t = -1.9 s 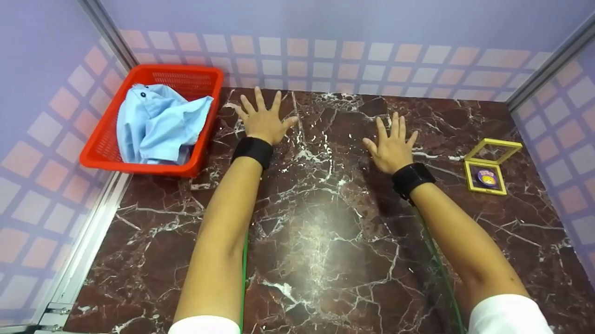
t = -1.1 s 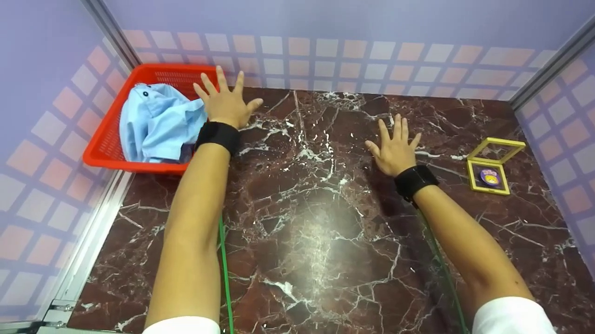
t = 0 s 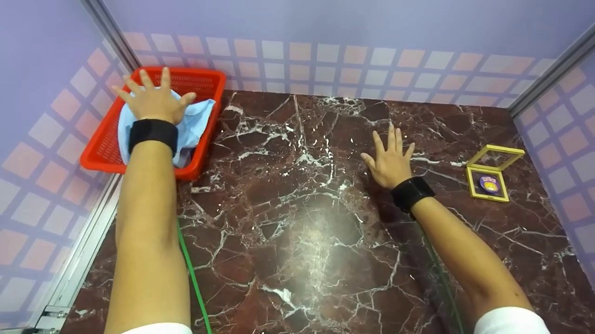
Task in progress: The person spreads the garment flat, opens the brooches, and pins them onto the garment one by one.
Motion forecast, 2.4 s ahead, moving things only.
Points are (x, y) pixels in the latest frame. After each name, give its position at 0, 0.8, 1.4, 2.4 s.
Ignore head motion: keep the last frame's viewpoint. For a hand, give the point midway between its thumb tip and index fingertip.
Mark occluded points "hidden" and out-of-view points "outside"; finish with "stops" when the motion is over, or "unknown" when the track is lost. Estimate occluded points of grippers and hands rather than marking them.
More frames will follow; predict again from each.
light blue button-up shirt: (181, 130) (181, 130) (170, 125) (172, 118)
left hand: (179, 76) (134, 90) (132, 108) (117, 62)

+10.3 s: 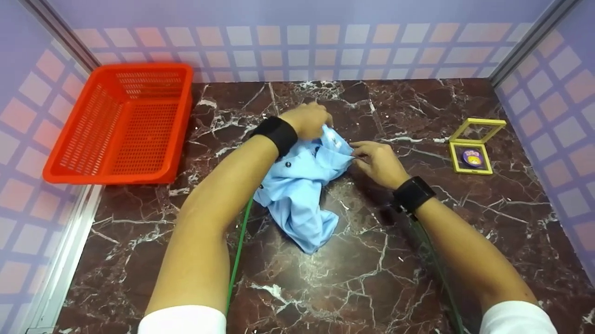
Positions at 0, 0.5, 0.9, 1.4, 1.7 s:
left hand: (321, 128) (315, 120) (310, 126) (304, 119) (306, 113)
right hand: (350, 155) (354, 156) (355, 154) (359, 145) (364, 135)

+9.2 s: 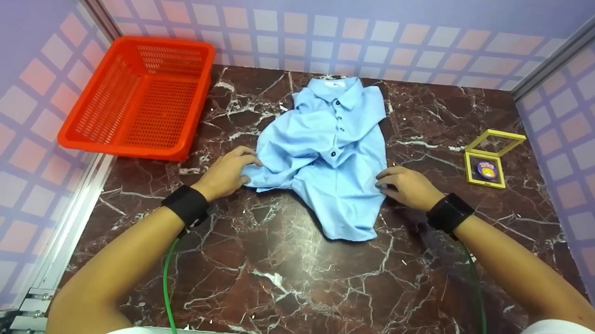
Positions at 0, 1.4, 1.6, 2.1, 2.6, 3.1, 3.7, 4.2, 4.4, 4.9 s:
light blue button-up shirt: (328, 156) (330, 162) (331, 163) (331, 166) (332, 168) (334, 169) stops
left hand: (253, 169) (243, 181) (242, 183) (237, 187) (234, 192) (230, 201) (230, 189) (302, 213) (328, 214) (375, 237)
right hand: (375, 186) (389, 196) (391, 198) (394, 201) (399, 202) (405, 200) (410, 197) (384, 144) (368, 127) (363, 113)

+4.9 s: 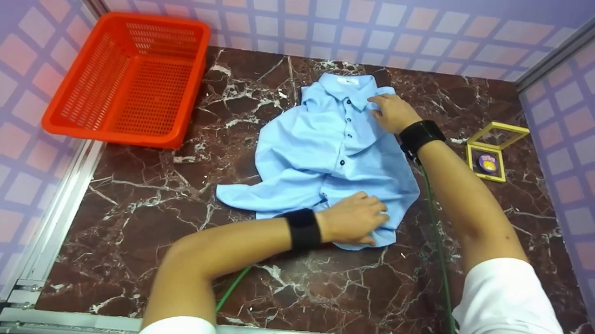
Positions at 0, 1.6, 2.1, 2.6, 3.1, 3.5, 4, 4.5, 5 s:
light blue button-up shirt: (338, 162) (337, 172) (338, 174) (336, 172) (346, 186) stops
left hand: (376, 230) (403, 274) (406, 276) (389, 197) (372, 132) (355, 129) (346, 135) stops

